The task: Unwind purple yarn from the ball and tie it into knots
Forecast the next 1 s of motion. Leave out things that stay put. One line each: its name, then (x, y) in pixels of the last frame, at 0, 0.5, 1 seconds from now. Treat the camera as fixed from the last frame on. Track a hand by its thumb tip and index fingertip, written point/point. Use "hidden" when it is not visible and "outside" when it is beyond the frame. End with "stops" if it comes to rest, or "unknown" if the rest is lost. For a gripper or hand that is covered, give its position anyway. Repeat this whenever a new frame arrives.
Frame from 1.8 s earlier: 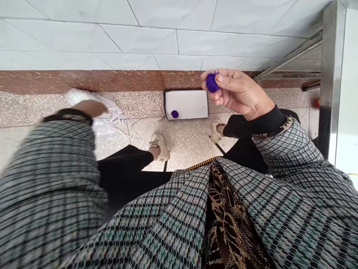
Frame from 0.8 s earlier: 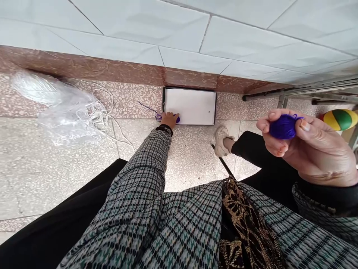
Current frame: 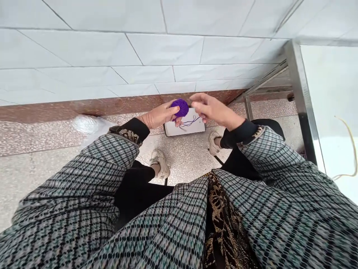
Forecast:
larger purple yarn ball: (180, 108) (183, 116) (192, 119)
loose purple yarn strand: (189, 123) (171, 129) (183, 126)
left hand: (181, 108)/(184, 109) (178, 119)/(174, 126) (182, 130)/(182, 132)
right hand: (187, 105)/(189, 103) (174, 117)/(179, 110) (188, 113)/(186, 119)

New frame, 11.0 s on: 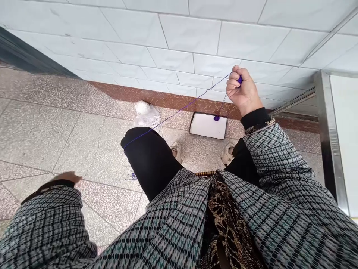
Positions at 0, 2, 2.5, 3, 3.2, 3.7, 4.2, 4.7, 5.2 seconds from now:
small purple yarn ball: (239, 80) (217, 92) (226, 81) (208, 106) hidden hidden hidden (210, 97) (208, 102)
loose purple yarn strand: (182, 109) (201, 93) (221, 70) (179, 111) (200, 95) (188, 105) (193, 96) (197, 94) (191, 96)
right hand: (230, 65)/(237, 68) (208, 82)/(211, 83) (216, 75)/(218, 74) (195, 91)/(196, 97) (198, 96)/(196, 99) (189, 107)/(186, 107) (195, 96)/(194, 98) (198, 94)/(199, 98) (197, 102)/(196, 104)

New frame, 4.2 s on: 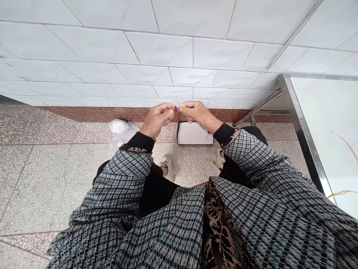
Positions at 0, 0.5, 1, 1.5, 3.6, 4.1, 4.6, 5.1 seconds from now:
small purple yarn ball: hidden (193, 106) (191, 112) hidden (185, 124) stops
loose purple yarn strand: (176, 109) (180, 107) (174, 109) (177, 112) (165, 120) (167, 112) (173, 110) (173, 113)
left hand: (176, 111)/(175, 110) (177, 106)/(176, 106) (174, 106)/(171, 108) (177, 111)/(177, 110) (165, 115)/(164, 122) (165, 110)/(166, 116) (172, 108)/(170, 113) (171, 111)/(171, 118)
right hand: (177, 108)/(177, 111) (181, 106)/(182, 110) (181, 114)/(180, 116) (175, 112)/(178, 115) (192, 148)/(197, 147) (168, 114)/(167, 113) (175, 110)/(173, 111) (176, 111)/(176, 111)

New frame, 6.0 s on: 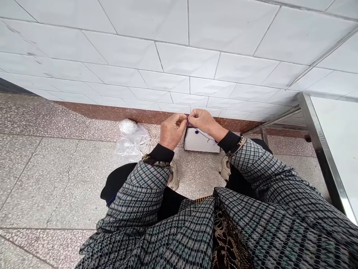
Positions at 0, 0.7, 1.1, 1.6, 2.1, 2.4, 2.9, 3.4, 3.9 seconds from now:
left hand: (184, 120)/(187, 121) (182, 118)/(181, 118) (183, 118)/(182, 118) (182, 121)/(184, 120) (182, 121)/(183, 127) (181, 119)/(182, 127) (181, 117)/(181, 127) (186, 120)/(185, 123) (186, 117)/(183, 122)
right hand: (189, 120)/(190, 121) (181, 119)/(184, 123) (183, 119)/(185, 122) (186, 119)/(187, 121) (189, 120)/(187, 122) (187, 119)/(185, 122) (183, 118)/(188, 121) (185, 118)/(186, 119) (185, 120)/(182, 120)

